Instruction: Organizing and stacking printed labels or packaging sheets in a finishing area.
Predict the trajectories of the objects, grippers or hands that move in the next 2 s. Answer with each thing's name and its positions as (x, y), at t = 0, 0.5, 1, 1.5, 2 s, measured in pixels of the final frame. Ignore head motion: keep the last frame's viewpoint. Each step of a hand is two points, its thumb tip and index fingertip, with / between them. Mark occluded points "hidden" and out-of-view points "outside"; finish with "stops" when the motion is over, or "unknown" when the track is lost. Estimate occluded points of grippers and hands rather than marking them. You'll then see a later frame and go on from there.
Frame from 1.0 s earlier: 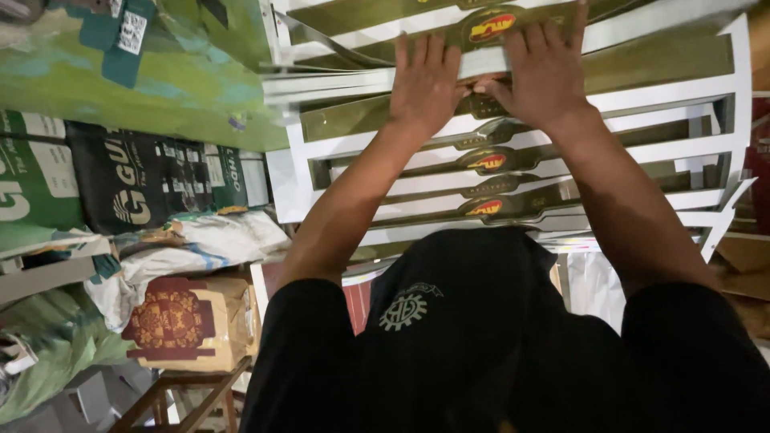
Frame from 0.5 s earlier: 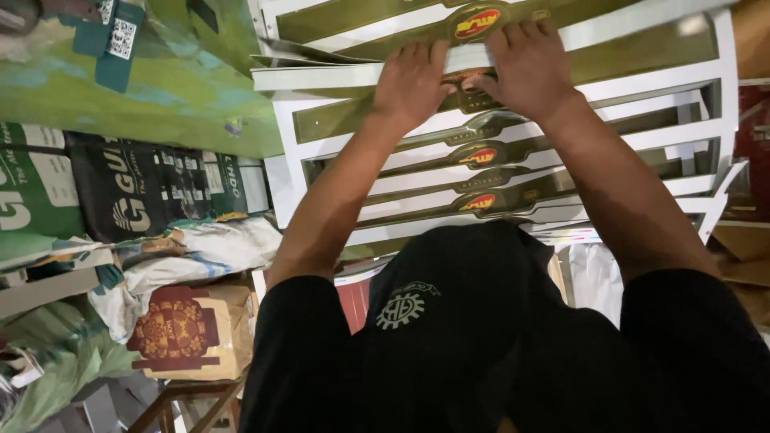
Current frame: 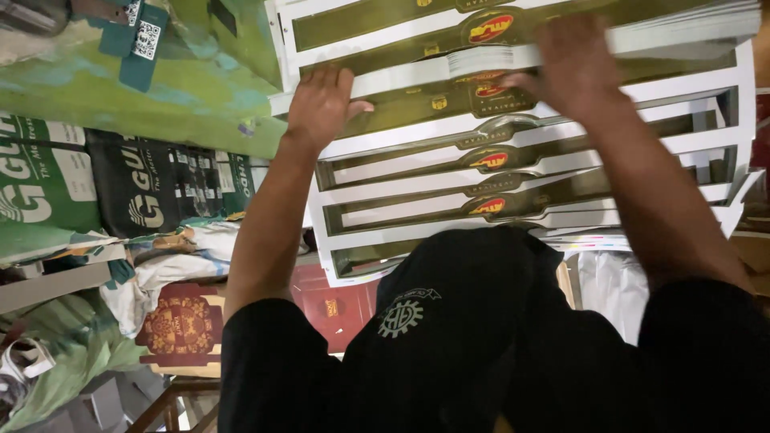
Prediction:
left hand: (371, 110)/(342, 85) (344, 113)/(324, 81) (308, 118)/(286, 88) (298, 114)/(277, 90) (298, 117)/(279, 92)
right hand: (512, 87)/(543, 44) (669, 65)/(709, 22) (683, 60)/(716, 19) (690, 61)/(715, 26) (675, 61)/(671, 70)

